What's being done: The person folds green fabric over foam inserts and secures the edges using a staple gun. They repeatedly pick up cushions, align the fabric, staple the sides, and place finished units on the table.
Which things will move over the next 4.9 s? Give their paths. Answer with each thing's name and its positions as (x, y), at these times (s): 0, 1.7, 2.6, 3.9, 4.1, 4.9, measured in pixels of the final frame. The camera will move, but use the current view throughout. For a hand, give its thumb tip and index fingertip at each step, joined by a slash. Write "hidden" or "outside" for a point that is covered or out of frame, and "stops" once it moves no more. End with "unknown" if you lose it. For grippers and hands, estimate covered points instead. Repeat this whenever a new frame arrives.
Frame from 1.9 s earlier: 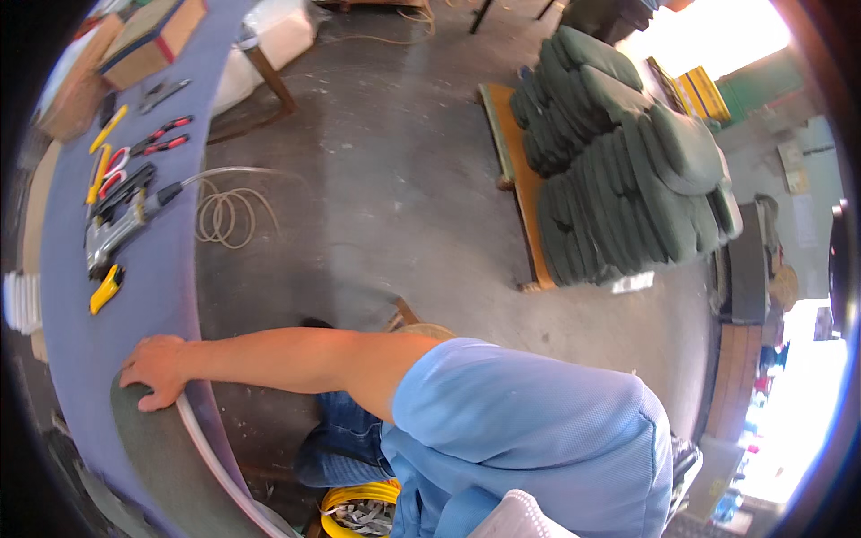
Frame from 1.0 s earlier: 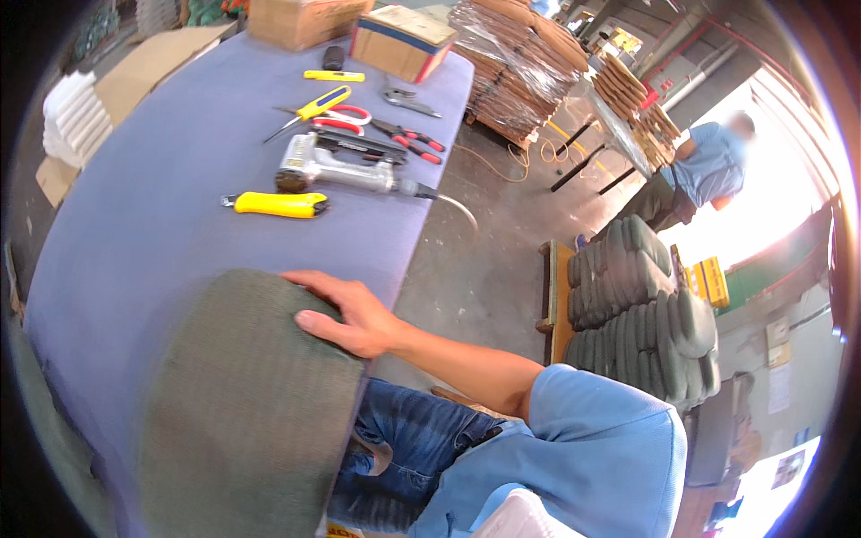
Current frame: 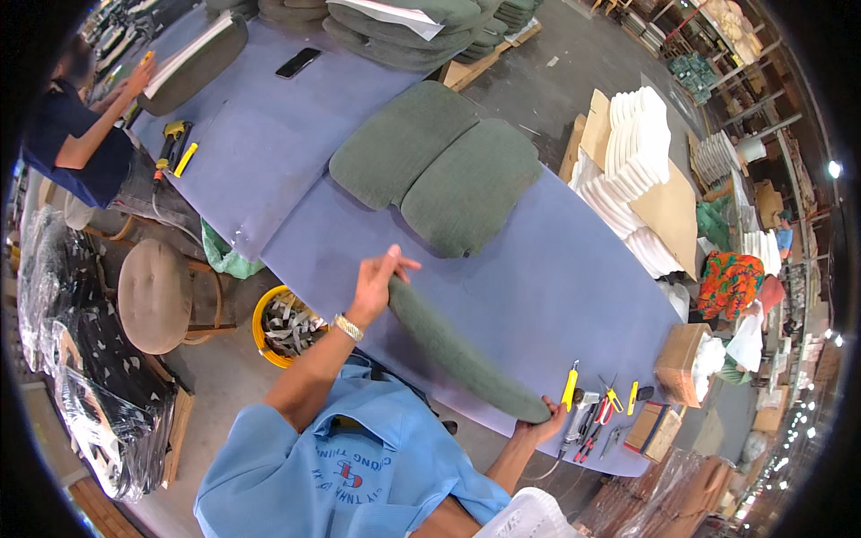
green fabric-covered cushion: (460, 356) (459, 137) stops
green fabric-covered cushion: hidden (375, 11) (492, 110) (578, 315) (588, 317) (568, 310)
silver pneumatic staple gun: (580, 420) (580, 420) (580, 420) (580, 420) (580, 420) (600, 391)
red-and-white-handled scissors: (604, 408) (604, 408) (604, 408) (604, 408) (608, 403) (629, 410)
yellow-handled screwdriver: (613, 399) (613, 399) (613, 399) (638, 396) (637, 406) (637, 406)
left hand: (393, 242)/(411, 271) outside outside (553, 334)/(550, 299) (558, 342)/(559, 309) (523, 345)/(503, 310)
right hand: (571, 403)/(554, 408) (452, 274)/(465, 276) (437, 271)/(440, 268) (607, 401)/(618, 398) (586, 409)/(599, 403) (581, 400)/(598, 391)

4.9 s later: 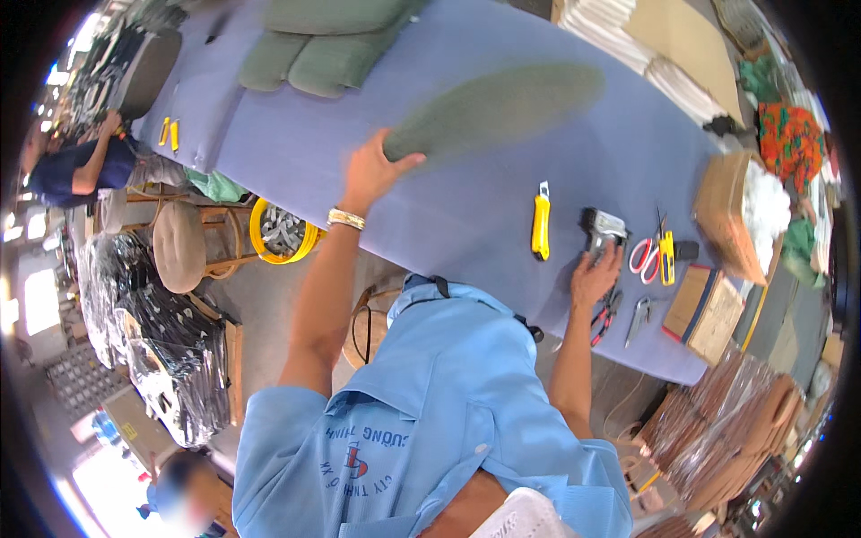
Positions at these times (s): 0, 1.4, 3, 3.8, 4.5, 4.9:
green fabric-covered cushion: (491, 110) (583, 114) (562, 128) (521, 166) (419, 198) (432, 195)
silver pneumatic staple gun: (603, 237) (604, 259) stops
left hand: (430, 161)/(401, 129) (575, 67)/(527, 36) (536, 148)/(492, 80) (424, 184)/(420, 128) (362, 229)/(350, 193) (367, 236)/(355, 209)
right hand: (586, 255)/(609, 243) outside (765, 267)/(776, 212) (755, 187)/(726, 159) (528, 132)/(525, 149) (563, 135)/(549, 144)

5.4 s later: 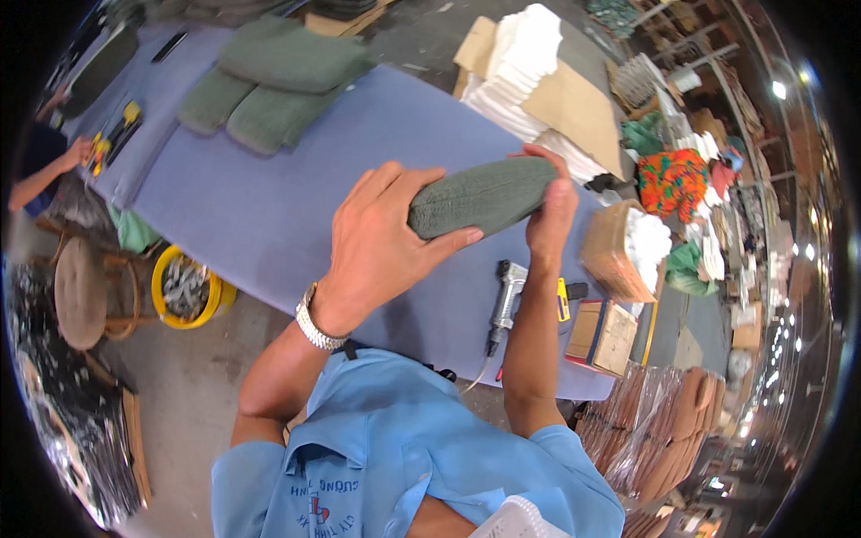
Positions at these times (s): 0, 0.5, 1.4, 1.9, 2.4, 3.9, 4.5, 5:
green fabric-covered cushion: (482, 196) (515, 185) (514, 205) (487, 237) (399, 297) (402, 270) (410, 225) (424, 205)
left hand: (472, 238)/(441, 175) (518, 191)/(505, 150) (518, 232)/(497, 171) (477, 228)/(485, 197) (429, 224)/(424, 226) (451, 154)/(438, 150) (437, 145)/(441, 148) (445, 160)/(449, 162)
right hand: (566, 184)/(530, 155) (527, 169)/(539, 143) (553, 128)/(545, 128) (582, 116)/(545, 130) (469, 211)/(455, 207) (450, 140)/(450, 142) (459, 149)/(446, 158) (463, 162)/(446, 174)

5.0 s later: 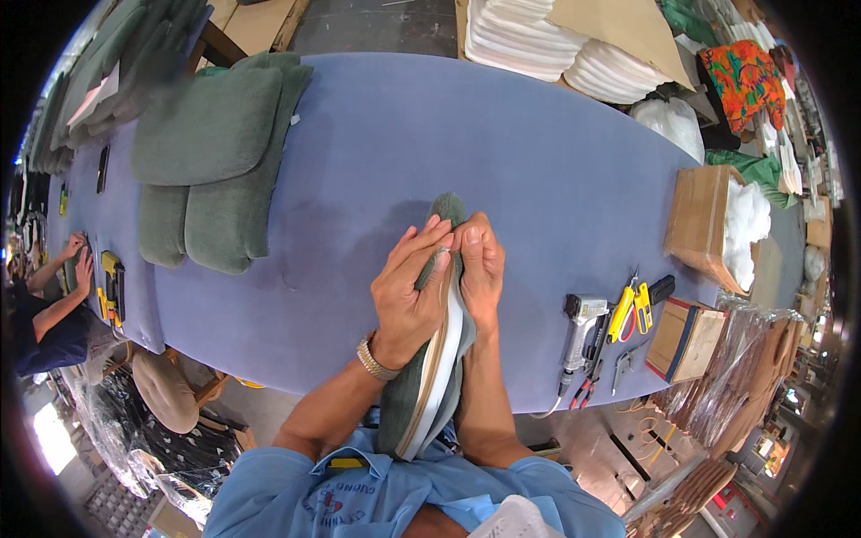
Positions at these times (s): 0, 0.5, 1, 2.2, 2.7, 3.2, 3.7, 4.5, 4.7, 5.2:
green fabric-covered cushion: (430, 343) (445, 331) (444, 337) (449, 335) (451, 334) (452, 328) (450, 328) (450, 330) (445, 337) (453, 329)
silver pneumatic staple gun: (583, 334) (583, 334) (583, 334) (598, 321) (553, 262) (552, 256) (541, 253) (543, 252) (532, 251) (509, 257)
left hand: (442, 249)/(451, 234) (465, 179)/(493, 187) (485, 180)/(497, 196) (496, 239)/(494, 182) (495, 245)/(493, 185) (497, 251)/(497, 186) (518, 181)/(517, 215) (527, 175)/(506, 220) (521, 171)/(506, 217) (474, 133)/(486, 176)
right hand: (474, 227)/(455, 251) (501, 216)/(475, 234) (514, 217)/(486, 236) (584, 320)/(599, 307) (550, 297)/(542, 220) (547, 288)/(532, 220) (539, 286)/(519, 214) (532, 279)/(519, 209) (524, 278)/(512, 204) (530, 283)/(512, 220)

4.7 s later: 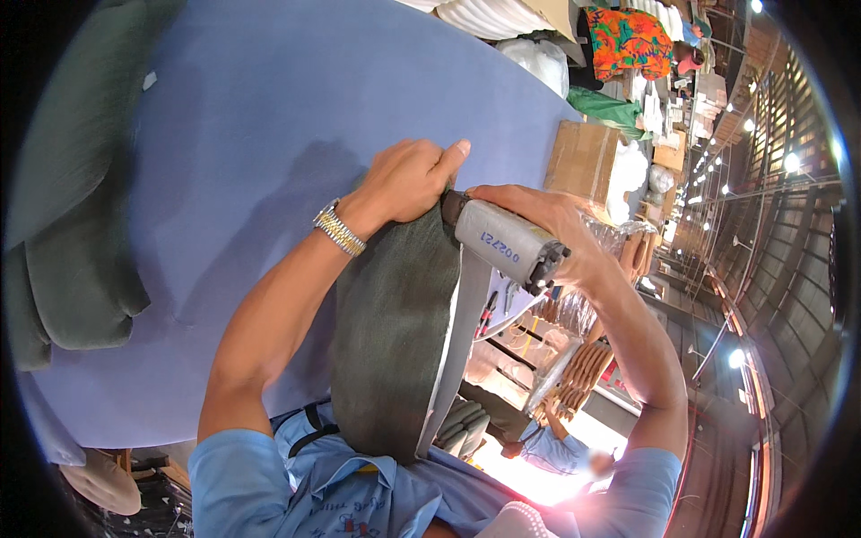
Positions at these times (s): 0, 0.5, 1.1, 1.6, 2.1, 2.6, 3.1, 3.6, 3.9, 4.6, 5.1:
green fabric-covered cushion: (401, 330) (389, 310) (529, 470) (469, 484) (388, 517) (326, 472) (321, 426) (420, 442) (453, 515) outside outside
silver pneumatic staple gun: (503, 242) (486, 267) (438, 316) stops
left hand: (468, 145)/(434, 186) (426, 99)/(420, 145) (574, 442)/(540, 455) (471, 505)/outside outside outside (303, 493)/(263, 505) (382, 435)/(322, 440) outside outside outside
right hand: (498, 270)/(476, 191) (491, 267)/(491, 216) (459, 263)/(464, 230) (633, 475)/(495, 460) (439, 475)/(352, 462) (345, 255)/(303, 270) (448, 184)/(389, 212) (574, 467)/(492, 450) outside outside outside

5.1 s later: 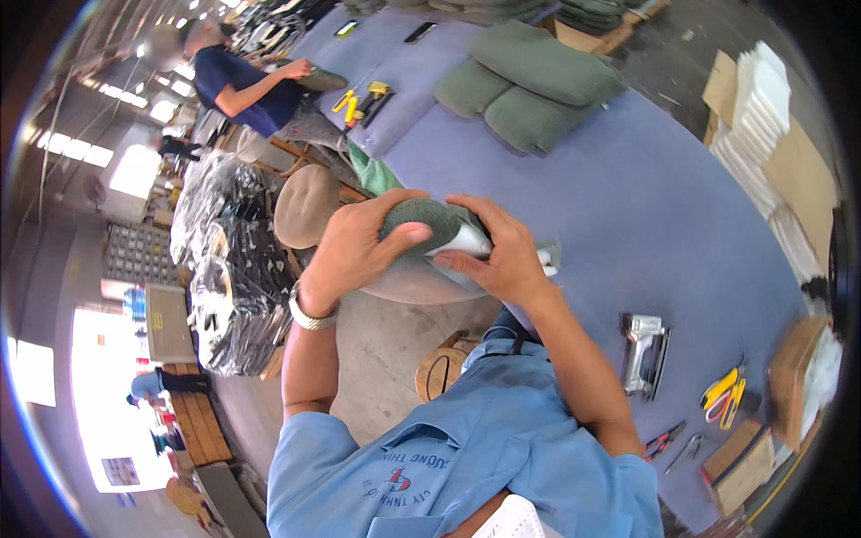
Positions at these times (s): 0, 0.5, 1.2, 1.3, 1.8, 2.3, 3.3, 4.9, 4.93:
green fabric-covered cushion: (433, 253) (441, 236) (396, 193) (391, 191) (402, 171) (442, 179) (586, 254) (616, 276) (618, 275)
left hand: (431, 234)/(421, 201) (453, 179)/(447, 157) (383, 168)/(402, 159) (385, 174)/(399, 161) (401, 153)/(413, 138) (450, 149)/(463, 140) (605, 203)/(604, 201) (674, 201)/(679, 203) (675, 203)/(680, 206)
right hand: (446, 251)/(461, 196) (500, 176)/(484, 163) (408, 142)/(406, 148) (405, 141)/(404, 146) (415, 136)/(414, 140) (454, 154)/(478, 169) (654, 171)/(639, 177) (684, 201)/(673, 212) (686, 203)/(674, 212)

